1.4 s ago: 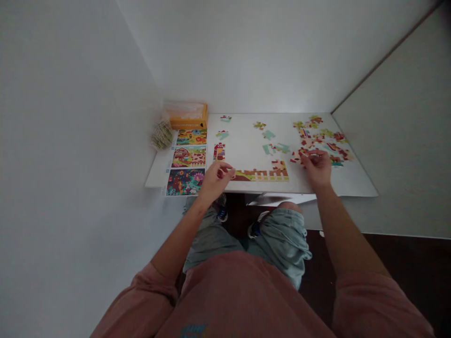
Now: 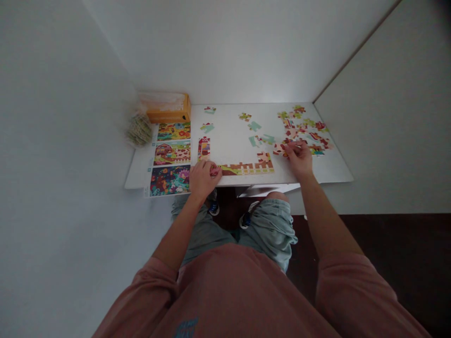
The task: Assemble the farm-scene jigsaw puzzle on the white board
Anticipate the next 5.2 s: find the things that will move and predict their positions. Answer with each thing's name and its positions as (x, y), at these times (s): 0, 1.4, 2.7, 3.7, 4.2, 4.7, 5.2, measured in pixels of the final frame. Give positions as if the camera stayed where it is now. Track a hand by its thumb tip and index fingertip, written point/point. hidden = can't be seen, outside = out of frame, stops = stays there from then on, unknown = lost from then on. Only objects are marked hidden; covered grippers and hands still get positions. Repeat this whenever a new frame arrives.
red and cream patterned puzzle piece: (279, 149) (276, 151) (263, 149) stops
right hand: (289, 148)/(292, 146) (288, 149)/(288, 146) (271, 150)/(270, 143) (270, 153)/(264, 148) (265, 166)/(262, 156) (258, 141)/(259, 132) (269, 139)/(268, 132)

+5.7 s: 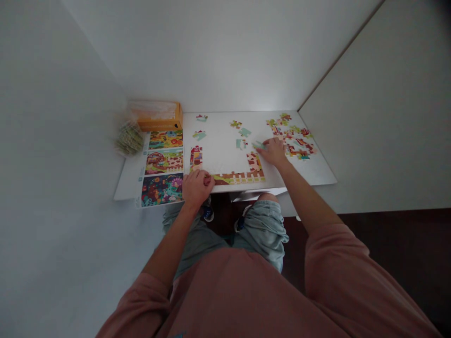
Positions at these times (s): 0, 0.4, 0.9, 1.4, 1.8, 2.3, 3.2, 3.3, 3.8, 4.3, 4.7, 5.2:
light blue puzzle piece with green tabs: (259, 146) (261, 150) (253, 157) (249, 157) (228, 158) stops
light blue puzzle piece with red tab: (242, 144) (242, 144) (242, 144) (242, 144) (242, 144) (243, 144) (233, 144) (226, 142) stops
right hand: (261, 149)/(266, 144) (269, 153)/(268, 147) (265, 157)/(262, 152) (262, 159)/(258, 153) (233, 158)/(231, 150) (244, 148)/(246, 140) (240, 143)/(238, 138) (232, 142)/(230, 137) (246, 138)/(250, 131) (248, 142)/(245, 133) (248, 141)/(246, 134) (250, 130)/(251, 127)

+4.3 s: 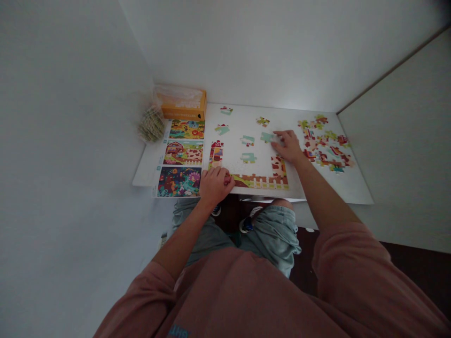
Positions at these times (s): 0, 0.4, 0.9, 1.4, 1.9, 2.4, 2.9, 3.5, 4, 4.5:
lime green puzzle piece: (263, 121) (263, 121) (263, 121) (266, 120) (278, 150) stops
right hand: (279, 144)/(277, 133) (279, 142)/(277, 134) (283, 130)/(283, 126) (270, 122)/(274, 117) (293, 150)/(291, 147) (293, 152)/(287, 150) (291, 167)/(286, 157) (286, 170)/(284, 157) (294, 166)/(301, 150) (288, 168)/(282, 158)

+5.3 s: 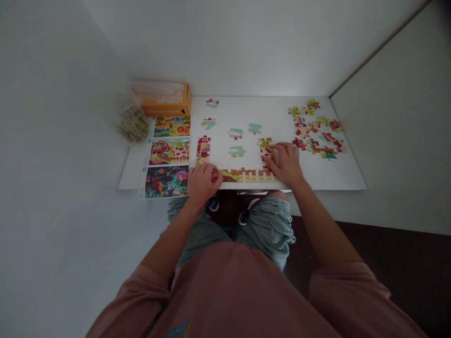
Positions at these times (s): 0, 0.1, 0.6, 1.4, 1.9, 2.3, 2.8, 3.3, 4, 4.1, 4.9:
light blue puzzle piece with red tab: (235, 133) (235, 133) (235, 133) (235, 133) (235, 135) (266, 123) (265, 131) stops
plain light blue puzzle piece: (254, 129) (254, 129) (254, 129) (249, 124) (244, 119) stops
right hand: (273, 159)/(272, 147) (274, 159)/(272, 148) (276, 158)/(271, 148) (251, 129)/(251, 120) (236, 137)/(237, 130) (267, 123)/(264, 118) (274, 130)/(269, 125) (280, 133)/(273, 131) (273, 147)/(270, 137) (277, 145)/(273, 137) (279, 165)/(277, 157)

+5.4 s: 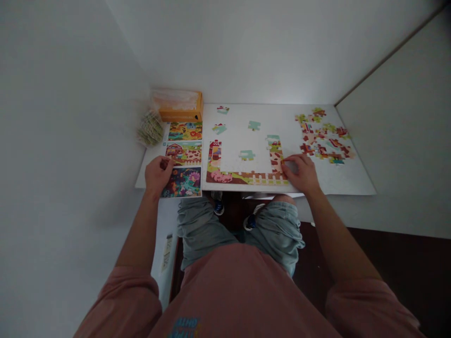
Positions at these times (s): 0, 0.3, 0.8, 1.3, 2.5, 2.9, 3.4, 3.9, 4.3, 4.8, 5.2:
light blue puzzle piece with green and maroon tips: (219, 129) (219, 129) (219, 129) (219, 129) (219, 129) (221, 130) (198, 148) (189, 152) (201, 151) (222, 123) (223, 124)
left hand: (172, 164)/(173, 163) (174, 166)/(174, 163) (177, 166)/(175, 161) (177, 166)/(175, 161) (209, 138)/(204, 128) (224, 131)/(218, 122) (192, 151)/(191, 144) (184, 158)/(182, 155) (197, 157)/(194, 143) (229, 116)/(222, 106) (233, 108)/(227, 104)
right hand: (288, 168)/(286, 161) (288, 166)/(284, 160) (289, 166)/(287, 160) (290, 167)/(288, 160) (287, 166)/(287, 152) (287, 165)/(286, 153) (286, 167)/(286, 155) (285, 168)/(286, 158) (287, 166)/(285, 157) (288, 162)/(287, 150) (289, 159)/(288, 148)

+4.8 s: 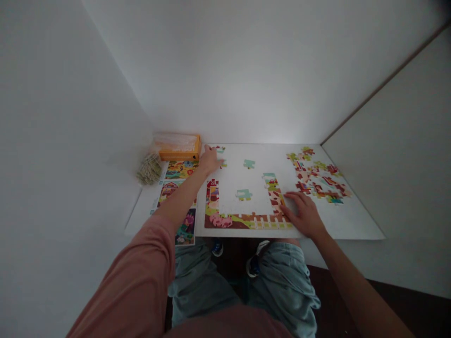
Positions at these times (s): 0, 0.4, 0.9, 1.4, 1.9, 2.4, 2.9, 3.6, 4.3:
light blue puzzle piece with maroon barn roof: (220, 149) (223, 149) (221, 149) (207, 170) (211, 170) (213, 178) stops
left hand: (227, 159)/(220, 151) (230, 151)/(224, 147) (227, 151)/(224, 147) (207, 174)/(203, 165) (207, 175)/(206, 167) (209, 176)/(212, 172) (209, 178)/(208, 173) stops
right hand: (288, 208)/(285, 196) (289, 205)/(286, 192) (290, 205)/(287, 194) (288, 209)/(286, 197) (284, 209)/(282, 197) (285, 209)/(282, 197) (284, 209)/(282, 197) (229, 195)/(225, 183) (220, 194)/(218, 181)

